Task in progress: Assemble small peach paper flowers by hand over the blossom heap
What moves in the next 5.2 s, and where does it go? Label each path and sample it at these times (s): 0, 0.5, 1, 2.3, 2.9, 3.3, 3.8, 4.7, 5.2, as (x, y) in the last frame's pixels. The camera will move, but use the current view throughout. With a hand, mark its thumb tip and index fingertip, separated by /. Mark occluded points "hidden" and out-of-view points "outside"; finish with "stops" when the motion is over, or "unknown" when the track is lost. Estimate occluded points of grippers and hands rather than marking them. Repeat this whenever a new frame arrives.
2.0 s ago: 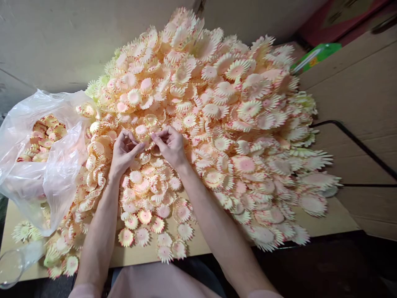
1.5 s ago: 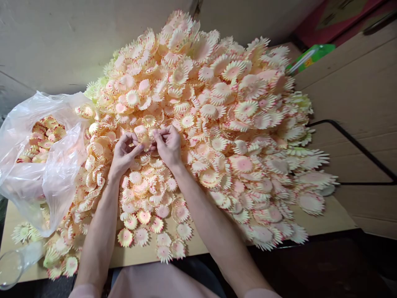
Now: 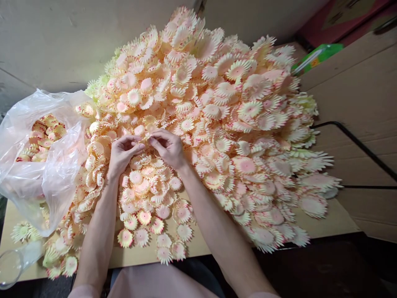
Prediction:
right hand: (149, 140)/(148, 142) (167, 124)/(171, 130) (144, 148)/(148, 145) (151, 139)/(151, 142) (155, 135)/(154, 137) (148, 143)/(147, 146) (148, 142)/(147, 146) (148, 145)/(148, 147) (147, 146)/(148, 148)

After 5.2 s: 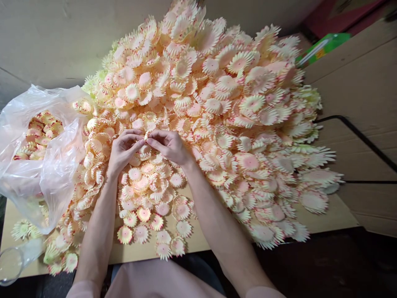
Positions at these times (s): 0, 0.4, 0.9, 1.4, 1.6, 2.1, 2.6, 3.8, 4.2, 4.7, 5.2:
left hand: (145, 143)/(144, 141) (145, 144)/(145, 142) (146, 145)/(145, 142) (134, 135)/(134, 135) (133, 135)/(133, 135) (140, 138)/(139, 139) (144, 140)/(142, 141) (138, 141)/(135, 134) (141, 144)/(137, 133) (143, 147)/(137, 134) (143, 147)/(138, 135)
right hand: (146, 143)/(147, 144) (146, 143)/(147, 145) (147, 141)/(147, 143) (158, 128)/(156, 132) (159, 128)/(156, 132) (149, 140)/(152, 136) (147, 142)/(157, 145) (150, 132)/(159, 140) (153, 135)/(152, 137) (165, 132)/(157, 132) (163, 155)/(155, 166)

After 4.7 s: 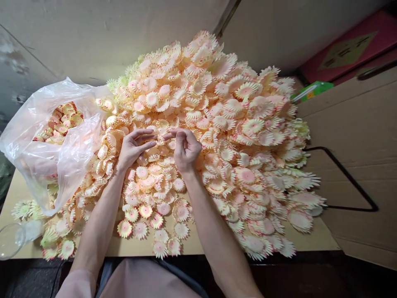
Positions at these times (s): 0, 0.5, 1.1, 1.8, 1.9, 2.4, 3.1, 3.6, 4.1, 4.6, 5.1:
cream paper flower with red tips: (156, 220) (156, 220) (156, 220) (160, 197) (162, 182) (156, 135) (155, 136) (155, 136) (154, 136) (152, 130) (153, 133)
left hand: (156, 145)/(152, 133) (156, 145)/(152, 134) (155, 144)/(151, 134) (155, 143)/(152, 134) (154, 140)/(153, 134) (153, 139)/(151, 135) (156, 138)/(149, 139) (154, 138)/(150, 137) (155, 139)/(148, 140) (153, 137)/(148, 132) (152, 138)/(150, 130)
right hand: (180, 133)/(171, 133) (184, 147)/(173, 158) (176, 186)/(171, 183) (170, 205)/(162, 202) (170, 186)/(164, 181) (162, 136)/(158, 132) (159, 139)/(159, 134) (159, 136)/(158, 133) (158, 137)/(158, 135) (157, 136)/(159, 134) (158, 135)/(156, 126)

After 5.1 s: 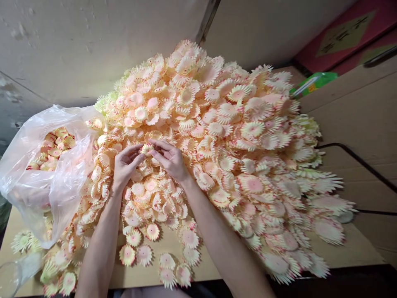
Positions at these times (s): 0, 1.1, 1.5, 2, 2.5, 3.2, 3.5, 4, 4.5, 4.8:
cream paper flower with red tips: (147, 149) (147, 150) (146, 148) (148, 149) (148, 148) (143, 151) (139, 151) (141, 152) (141, 151) (138, 153)
right hand: (151, 152)/(148, 143) (150, 154)/(151, 152) (150, 153)/(152, 150) (150, 154)/(149, 147) (148, 154)/(152, 147) (161, 143)/(150, 148) stops

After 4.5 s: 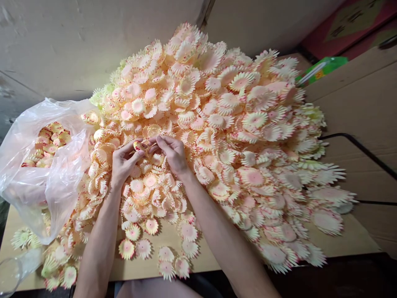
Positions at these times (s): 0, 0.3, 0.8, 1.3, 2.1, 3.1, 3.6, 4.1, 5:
cream paper flower with red tips: (138, 146) (135, 148) (142, 146) (142, 149) (146, 150) (146, 149) (142, 149) (143, 148) (147, 150)
left hand: (145, 153)/(142, 141) (144, 152)/(144, 146) (148, 156)/(143, 136) (148, 154)/(146, 143) (150, 159)/(147, 142) (151, 160)/(146, 142) (147, 154)/(144, 145) (148, 156)/(144, 143) (151, 161)/(147, 142)
right hand: (157, 138)/(149, 143) (157, 138)/(149, 143) (155, 140)/(151, 142) (151, 146)/(150, 143) (150, 150)/(150, 143) (149, 150)/(151, 144) (151, 146)/(153, 143) (150, 147)/(152, 144) (150, 150)/(152, 144)

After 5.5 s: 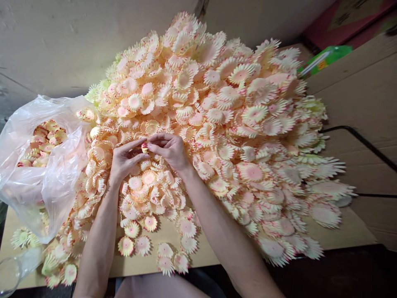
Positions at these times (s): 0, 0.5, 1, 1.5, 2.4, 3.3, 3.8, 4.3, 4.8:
cream paper flower with red tips: (145, 148) (144, 147) (142, 141) (141, 142) (139, 140) (142, 145) (138, 146) (142, 145) (144, 148)
left hand: (150, 158)/(145, 140) (149, 158)/(145, 138) (142, 148)/(140, 136) (140, 149)/(134, 148) (139, 148)/(134, 148) (147, 157)/(140, 136) (144, 152)/(143, 144) (148, 155)/(143, 139) (148, 156)/(144, 140)

